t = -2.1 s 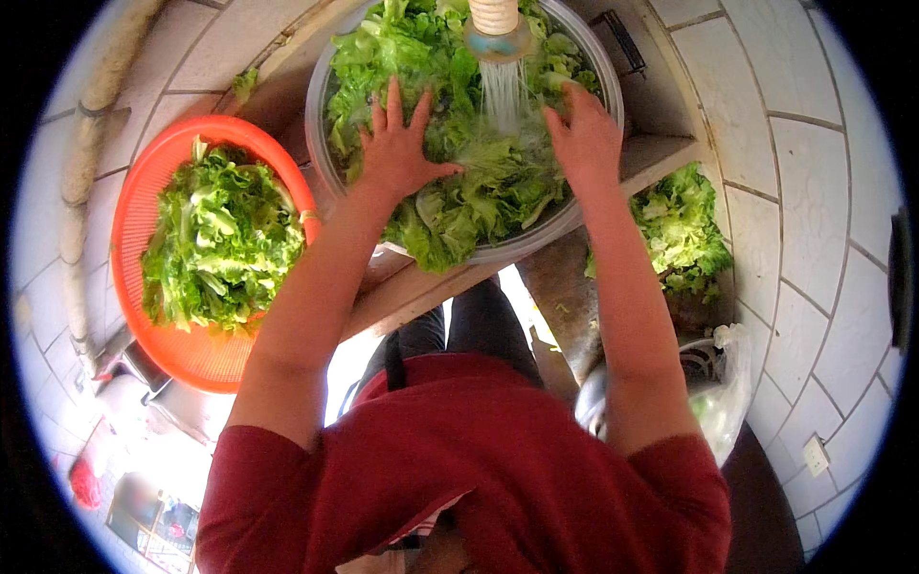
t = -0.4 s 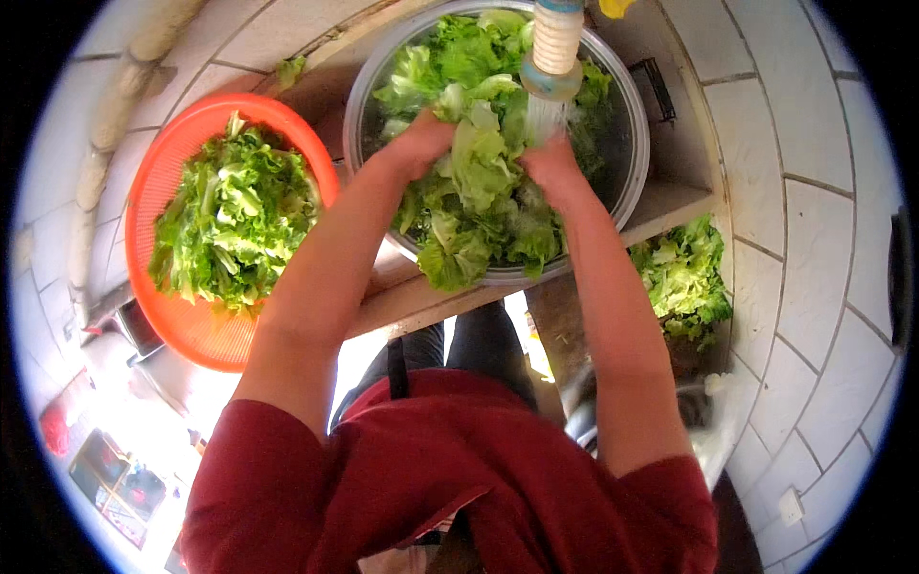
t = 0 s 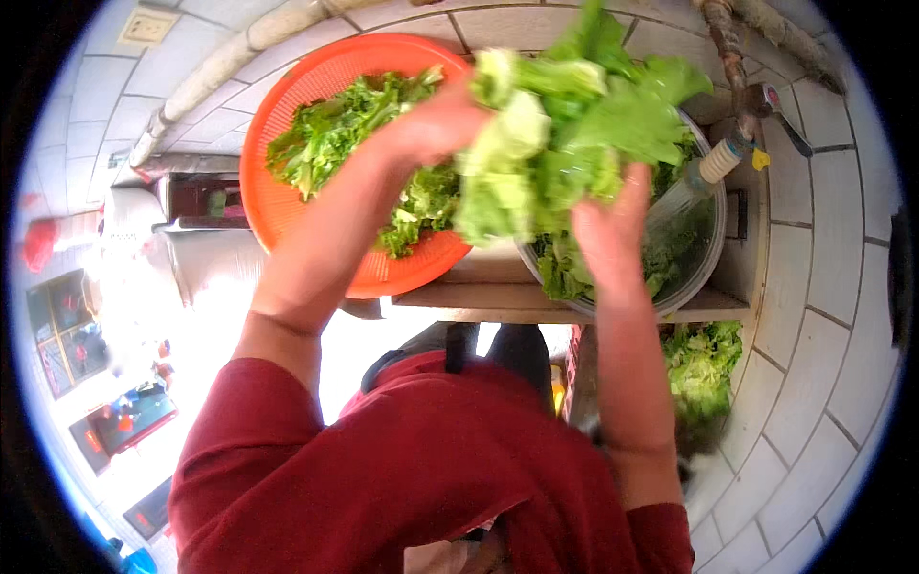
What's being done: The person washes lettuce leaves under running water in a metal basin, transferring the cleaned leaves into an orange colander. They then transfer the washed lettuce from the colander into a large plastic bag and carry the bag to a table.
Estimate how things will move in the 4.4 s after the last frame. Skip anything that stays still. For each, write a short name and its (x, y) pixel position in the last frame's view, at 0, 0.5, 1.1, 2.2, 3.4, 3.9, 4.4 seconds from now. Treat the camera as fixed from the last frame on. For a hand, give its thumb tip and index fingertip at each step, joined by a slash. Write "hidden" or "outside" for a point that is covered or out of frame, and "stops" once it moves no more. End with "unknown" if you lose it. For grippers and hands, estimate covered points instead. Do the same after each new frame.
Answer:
bunch of lettuce leaves: (560, 136) (383, 160) (383, 160) (383, 160) hidden hidden hidden
bunch of lettuce leaves: hidden hidden (612, 234) (598, 230) (408, 68) (395, 107) (369, 128)
left hand: (533, 128)/(538, 83) (309, 131)/(328, 84) (588, 230)/(590, 197) (573, 237)/(564, 209) (347, 117)/(344, 40) (361, 108)/(343, 38) (594, 185)/(608, 123)
right hand: (560, 178)/(603, 124) (488, 208)/(499, 171) (631, 221)/(651, 188) (626, 239)/(642, 209) (399, 131)/(439, 54) (399, 188)/(403, 140) (646, 220)/(666, 187)

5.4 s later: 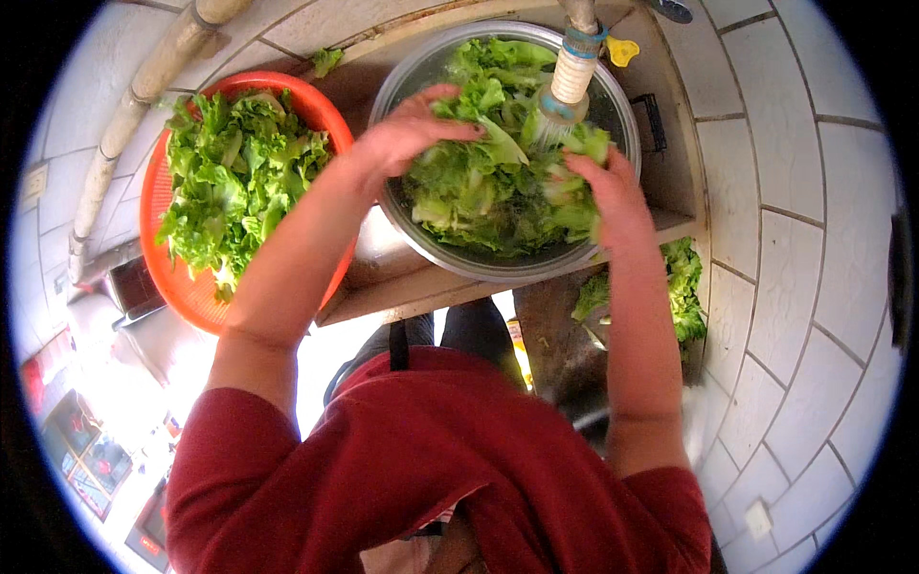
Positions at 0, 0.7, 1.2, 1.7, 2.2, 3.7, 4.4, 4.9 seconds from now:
bunch of lettuce leaves: (503, 172) (492, 194) (492, 183) (489, 194) (447, 123) (242, 199) (248, 190) (248, 190)
left hand: (482, 129)/(460, 92) (471, 164)/(468, 137) (461, 158)/(438, 74) (495, 152)/(488, 140) (431, 132)/(438, 83) (250, 266)/(246, 251) (249, 265)/(244, 251) (247, 262)/(239, 258)
right hand: (564, 158)/(567, 147) (528, 175)/(538, 158) (562, 180)/(579, 122) (507, 181)/(516, 169) (453, 146)/(469, 107) (468, 209)/(468, 204) (263, 268)/(261, 251) (254, 255)/(259, 255)

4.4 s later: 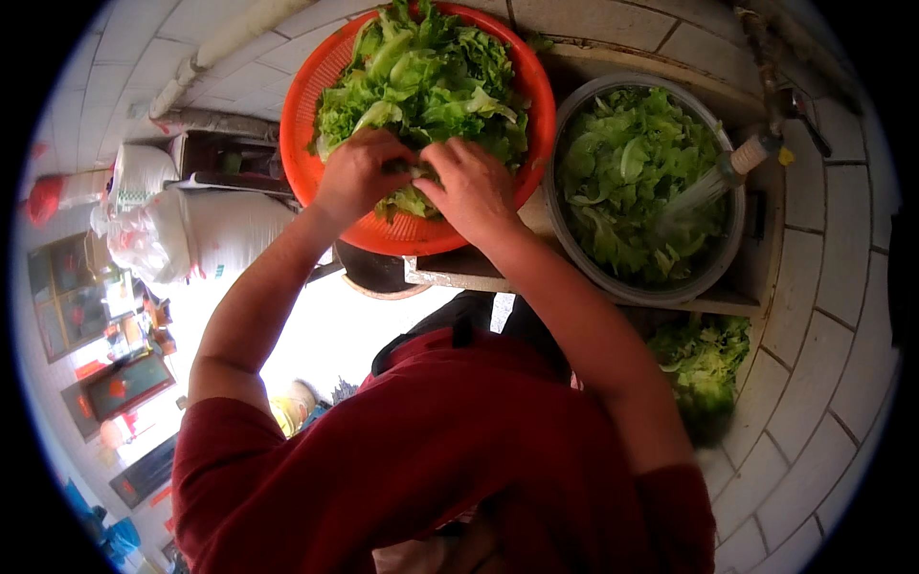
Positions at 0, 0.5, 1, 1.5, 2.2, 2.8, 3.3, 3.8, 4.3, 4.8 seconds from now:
left hand: (403, 174)/(407, 158) (395, 172)/(393, 163) (468, 182)/(468, 162) (609, 244)/(625, 219) (582, 237)/(582, 224) (659, 246)/(673, 232) (613, 219)/(630, 201) (588, 213)/(598, 194) (611, 174)/(660, 133) (610, 182)/(601, 152)
right hand: (422, 182)/(434, 164) (414, 167)/(418, 170) (651, 229)/(645, 225) (655, 257)/(666, 248) (701, 288)/(705, 283) (682, 246)/(685, 242) (676, 232)/(670, 234) (689, 251)/(685, 249) (668, 232)/(676, 194) (657, 197)/(668, 171)

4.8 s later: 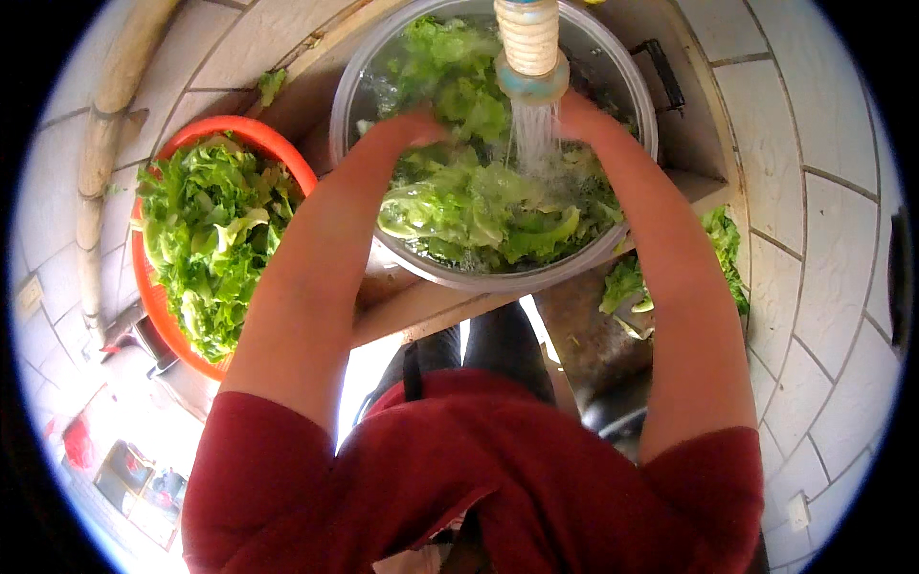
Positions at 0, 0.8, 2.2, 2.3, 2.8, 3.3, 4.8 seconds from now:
bunch of lettuce leaves: (481, 187) (471, 194) (226, 229) (220, 240) (215, 233) stops
bunch of lettuce leaves: hidden hidden (462, 111) (462, 111) (462, 111) (482, 147) (482, 162)
left hand: (464, 143)/(445, 110) (477, 153)/(476, 132) (203, 255)/(175, 208) (185, 268)/(164, 221) (256, 175)/(254, 151) (478, 85)/(457, 39) (459, 138)/(475, 154)
right hand: (532, 122)/(532, 81) (475, 194)/(488, 158) (250, 296)/(239, 230) (245, 290)/(241, 245) (388, 205)/(386, 181) (494, 82)/(479, 36) (465, 153)/(495, 135)

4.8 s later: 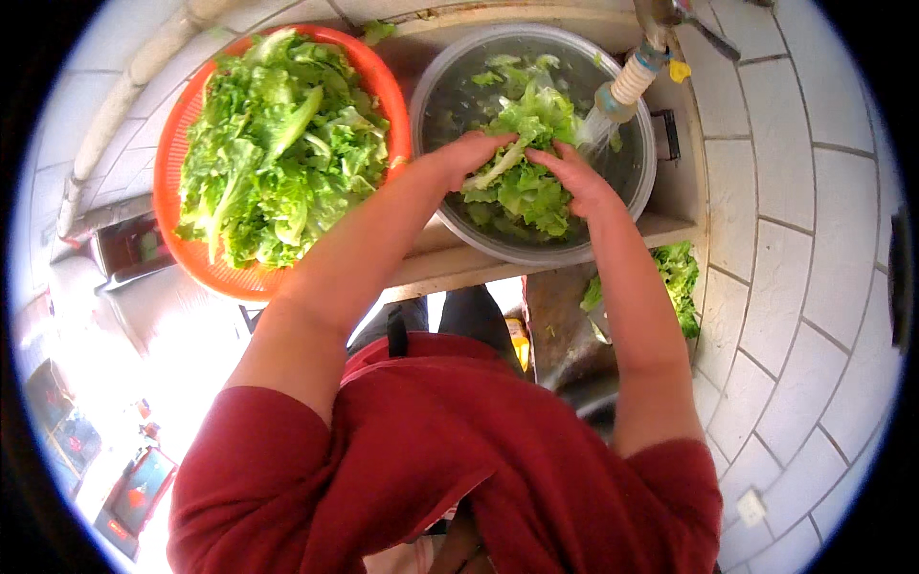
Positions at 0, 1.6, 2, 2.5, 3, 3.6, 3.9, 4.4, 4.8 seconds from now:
bunch of lettuce leaves: (524, 161) (262, 148) stops
single lettuce leaf: hidden hidden hidden hidden (284, 87) (364, 138) (446, 129) (490, 136) (499, 143)
left hand: (515, 136)/(517, 154) (213, 165)/(181, 140) (210, 179)/(157, 156) (231, 182)/(193, 158) (217, 186)/(170, 165) (367, 180)/(346, 94) (404, 121)/(434, 103) (448, 128)/(471, 115) (487, 135)/(495, 122)
right hand: (528, 145)/(538, 144) (248, 139)/(263, 119) (266, 133)/(267, 122) (247, 136)/(247, 123) (305, 63)/(302, 70) (434, 141)/(424, 126) (483, 154)/(494, 130) (590, 208)/(592, 203) (671, 257)/(675, 251)

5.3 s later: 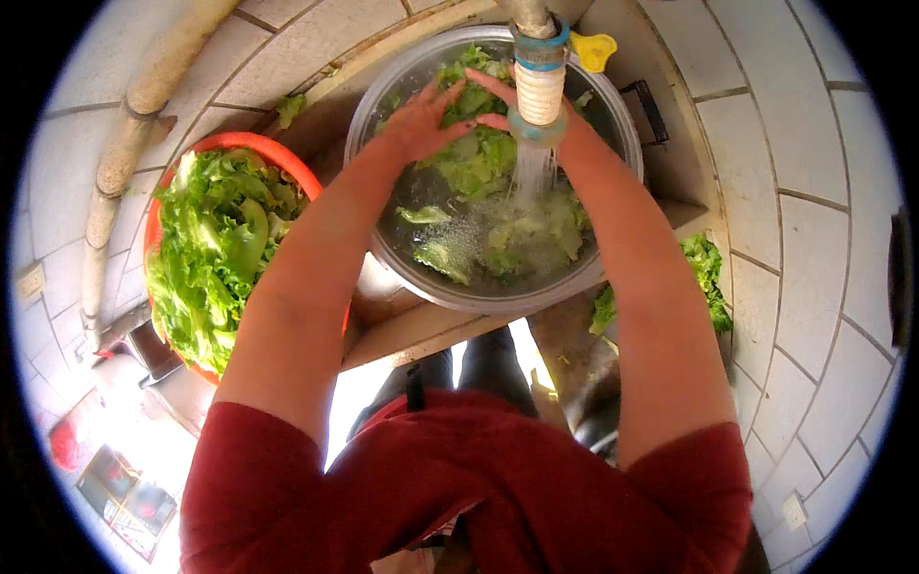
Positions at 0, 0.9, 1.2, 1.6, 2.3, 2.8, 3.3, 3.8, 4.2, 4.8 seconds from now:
bunch of lettuce leaves: (481, 143) (504, 242) (502, 205) (285, 184) (232, 256) stops
small handful of lettuce scraps: hidden hidden hidden hidden (494, 107) (494, 107) (494, 107) (502, 168) (520, 235) (480, 225)
left hand: (470, 128)/(456, 82) (495, 199)/(507, 215) (477, 171)/(486, 180) (226, 177)/(253, 173) (173, 303)/(132, 270) (393, 213)/(371, 153) (465, 158)/(433, 122) (483, 222)/(462, 215) (503, 249)/(490, 241) (453, 203)/(462, 205)
right hand: (496, 118)/(486, 78) (509, 193)/(501, 214) (488, 172)/(490, 183) (213, 213)/(240, 154) (290, 103)/(284, 51) (596, 73)/(670, 22) (525, 120)/(545, 83) (515, 160)/(525, 153) (533, 214)/(541, 206) (472, 187)/(466, 192)

